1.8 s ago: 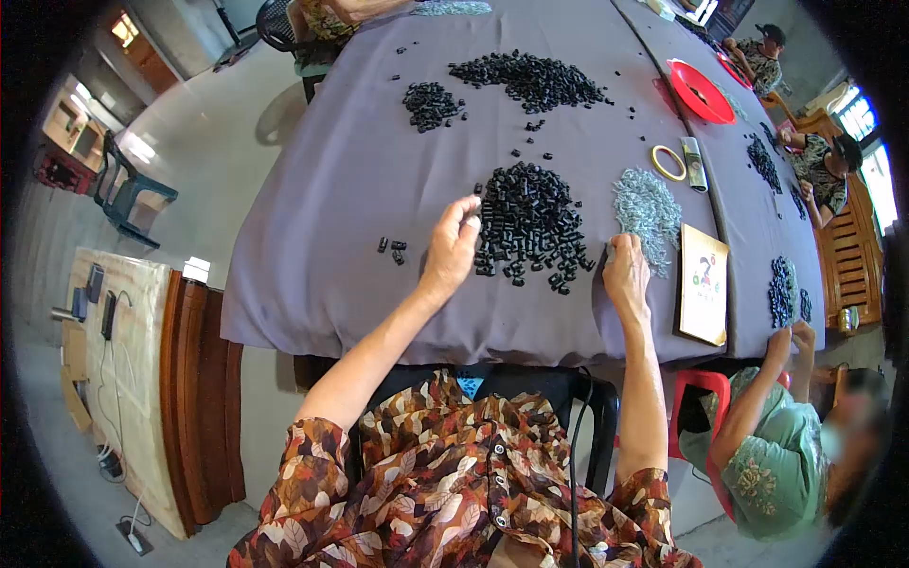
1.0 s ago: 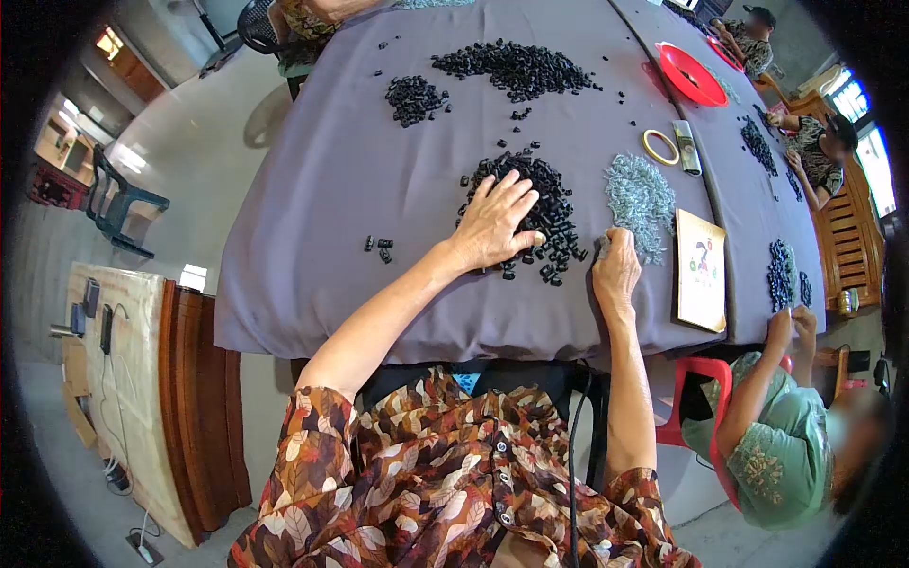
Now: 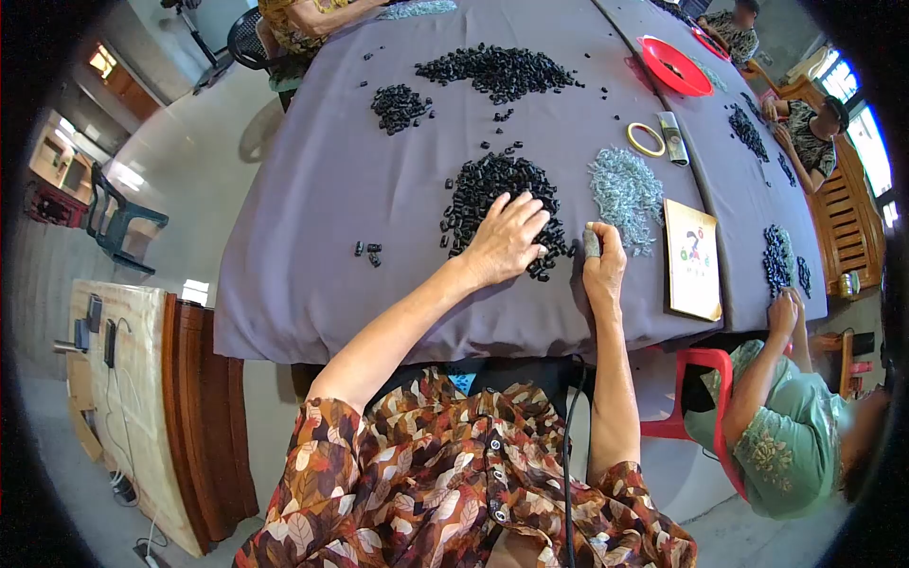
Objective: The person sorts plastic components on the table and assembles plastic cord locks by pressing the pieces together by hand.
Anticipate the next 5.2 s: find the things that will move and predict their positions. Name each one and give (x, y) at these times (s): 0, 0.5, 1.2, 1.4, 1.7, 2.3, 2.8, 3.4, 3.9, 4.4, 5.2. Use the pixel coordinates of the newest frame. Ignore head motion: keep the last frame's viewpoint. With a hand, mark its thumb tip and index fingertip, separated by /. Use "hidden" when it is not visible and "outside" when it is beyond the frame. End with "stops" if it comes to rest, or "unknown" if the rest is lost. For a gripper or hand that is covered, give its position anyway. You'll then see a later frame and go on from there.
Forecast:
black plastic cord lock body: hidden hidden hidden (505, 286) (505, 286) (505, 286) (505, 284) (504, 281) (512, 286) (498, 287) (440, 260)
left hand: (541, 250)/(546, 212) (451, 249)/(453, 233) (508, 265)/(518, 253) (489, 251)/(496, 239) (469, 229)/(471, 222) (491, 273)/(498, 269) (501, 291)/(507, 285) (498, 283)/(499, 276) (504, 291)/(510, 289) (491, 287)/(499, 284) (433, 262)/(440, 256)
right hand: (593, 238)/(593, 229) (588, 241)/(589, 232) (581, 248)/(582, 238) (580, 249)/(581, 239) (580, 248)/(580, 239) (582, 248)/(582, 239) (580, 252)/(582, 243) (518, 288)/(522, 274) (512, 294)/(519, 278) (501, 294)/(506, 281) (512, 264)/(490, 241)

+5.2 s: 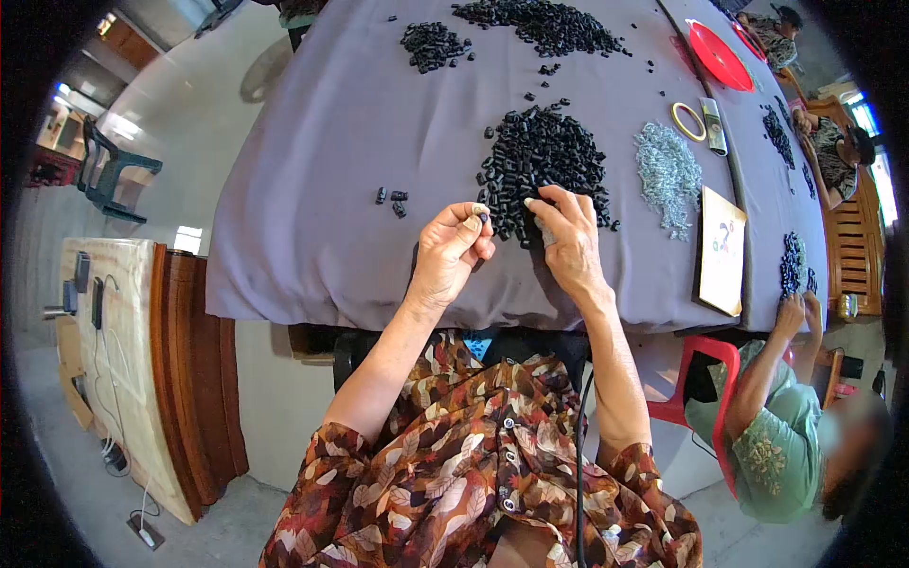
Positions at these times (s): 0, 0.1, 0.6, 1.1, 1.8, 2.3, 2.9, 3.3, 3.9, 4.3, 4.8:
right hand: (556, 230)/(536, 202) (560, 230)/(541, 204) (529, 155)/(543, 128) (542, 157)/(543, 150) (512, 239)/(507, 209) (524, 212)/(507, 187) (523, 208)/(507, 179) (500, 215)/(485, 182) (551, 148)/(549, 123) (544, 113)/(553, 91) (543, 134)/(542, 123)

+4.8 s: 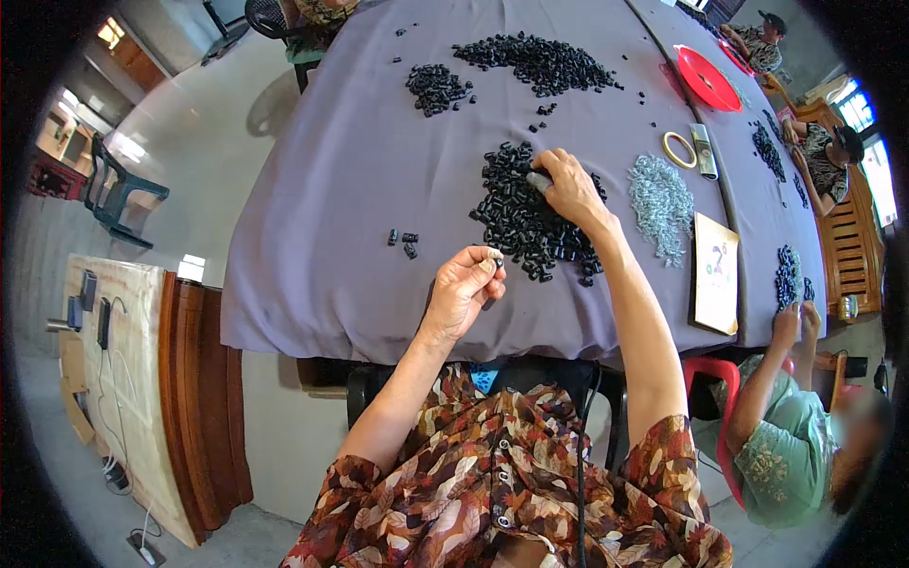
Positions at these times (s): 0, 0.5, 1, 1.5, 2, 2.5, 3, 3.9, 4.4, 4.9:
pile of black plastic cord lock parts: (535, 213) (539, 205) (546, 209) (541, 210) (538, 213) (554, 212) (542, 215) stops
right hand: (539, 174)/(538, 164) (552, 251)/(534, 227) (545, 270)/(533, 242) (514, 234)/(520, 192) (520, 198)/(538, 162) (459, 207)/(451, 185) (543, 174)/(546, 151) (617, 205)/(610, 183) (558, 185)/(574, 161) (513, 197)/(519, 162)

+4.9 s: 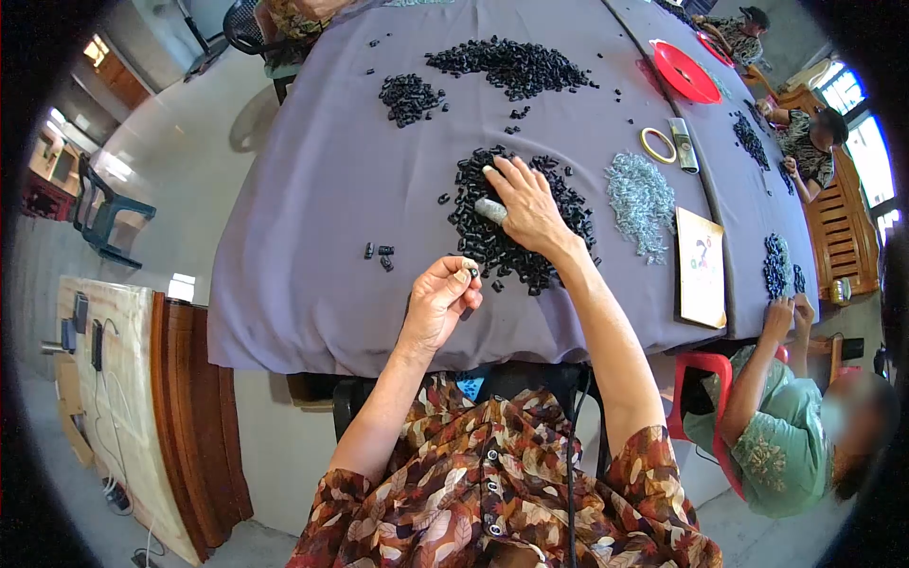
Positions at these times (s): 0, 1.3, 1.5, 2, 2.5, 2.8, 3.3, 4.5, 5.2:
pile of black plastic cord lock parts: (517, 220) (510, 219) (514, 220) (528, 214) (537, 217) (528, 219) (523, 216) (515, 217) (523, 219)
black plastic cord lock body: (473, 273) (473, 272) (473, 272) (457, 275) (461, 275) (465, 274) (453, 271) (453, 272) (472, 279)
left hand: (462, 271)/(469, 267) (462, 270)/(468, 267) (462, 271)/(468, 267) (444, 273)/(456, 268) (448, 275)/(459, 268) (452, 273)/(462, 267) (440, 275)/(449, 270) (440, 272)/(448, 267) (460, 277)/(465, 276)
right hand: (487, 204)/(492, 168) (532, 234)/(539, 198) (572, 240)/(574, 215) (464, 255)/(453, 227) (458, 221)/(455, 196) (483, 208)/(479, 186) (531, 294)/(518, 270) (513, 257)/(529, 209) (552, 305)/(548, 292)

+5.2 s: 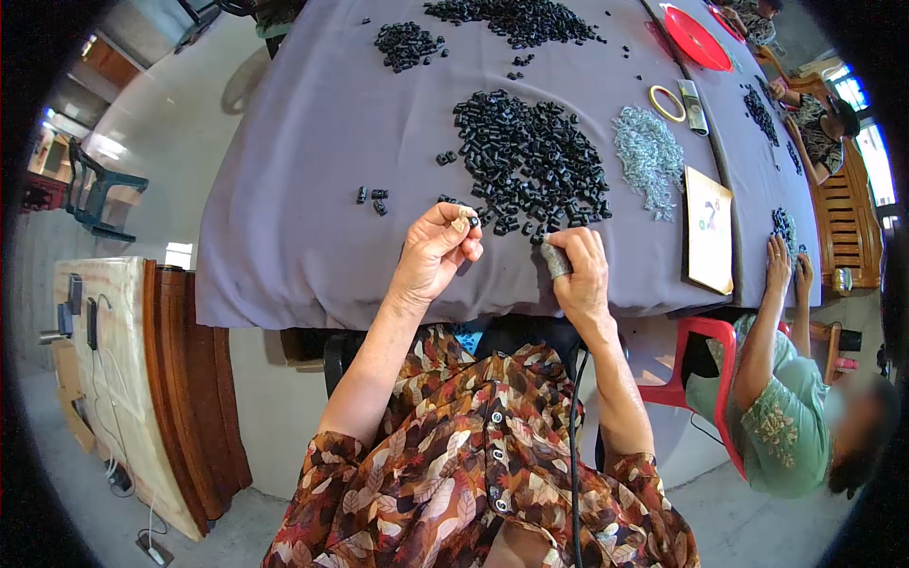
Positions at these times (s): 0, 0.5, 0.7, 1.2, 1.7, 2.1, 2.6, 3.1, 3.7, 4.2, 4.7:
black plastic cord lock body: (473, 222) (474, 221) (474, 221) (476, 221) (477, 220) (476, 219) (461, 211) (474, 216) (489, 224) (497, 232) (501, 235)
left hand: (460, 219)/(466, 218) (461, 218)/(468, 216) (461, 220)/(468, 219) (462, 220)/(467, 217) (465, 219)/(470, 216) (461, 218)/(468, 214) (448, 213)/(455, 209) (460, 217)/(464, 213) (481, 226)/(483, 220) (494, 232)/(495, 228) (496, 233)/(498, 231)
right hand: (558, 254)/(555, 239) (539, 239)/(534, 205) (524, 234)/(543, 190) (535, 231)/(545, 201) (515, 204)/(502, 191) (549, 213)/(534, 191) (528, 207)/(510, 194) (516, 197)/(505, 191) (511, 226)/(505, 222) (510, 229)/(506, 228) (514, 232)/(511, 232)

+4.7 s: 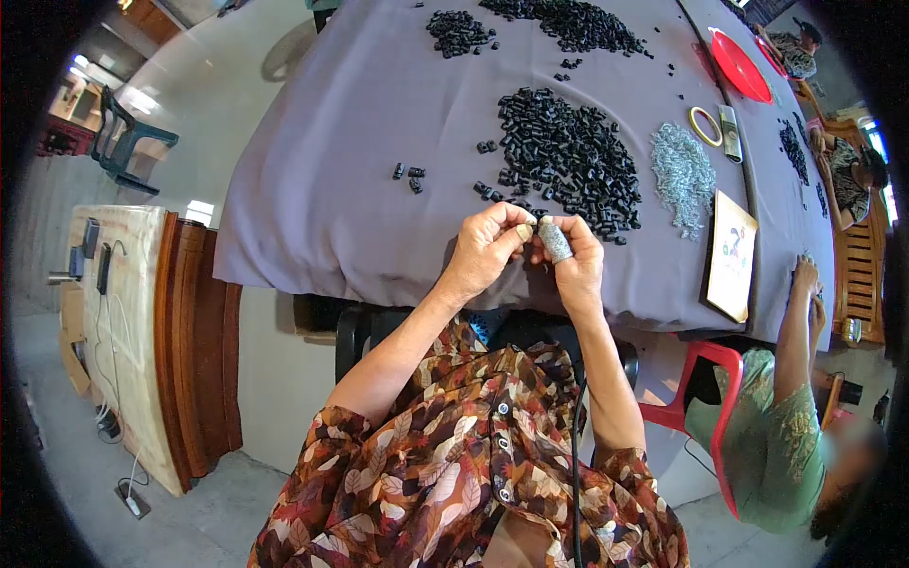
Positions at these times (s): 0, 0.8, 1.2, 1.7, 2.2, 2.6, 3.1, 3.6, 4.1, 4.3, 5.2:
black plastic cord lock body: (533, 229) (535, 231) (534, 232) (536, 239) (539, 240) stops
left hand: (528, 226)/(530, 225) (530, 227)/(535, 225) (529, 226)/(533, 225) (532, 235)/(535, 236) (534, 234)/(537, 235) (536, 236)/(538, 239) stops
right hand: (545, 228)/(542, 227) (546, 236)/(542, 232) (546, 240)/(539, 235) (545, 246)/(542, 246) (545, 245)/(544, 247) (546, 244)/(545, 248) (546, 246)/(545, 252) (545, 250)/(548, 257) (546, 243)/(548, 250) (547, 242)/(547, 248) (543, 249)/(547, 256)

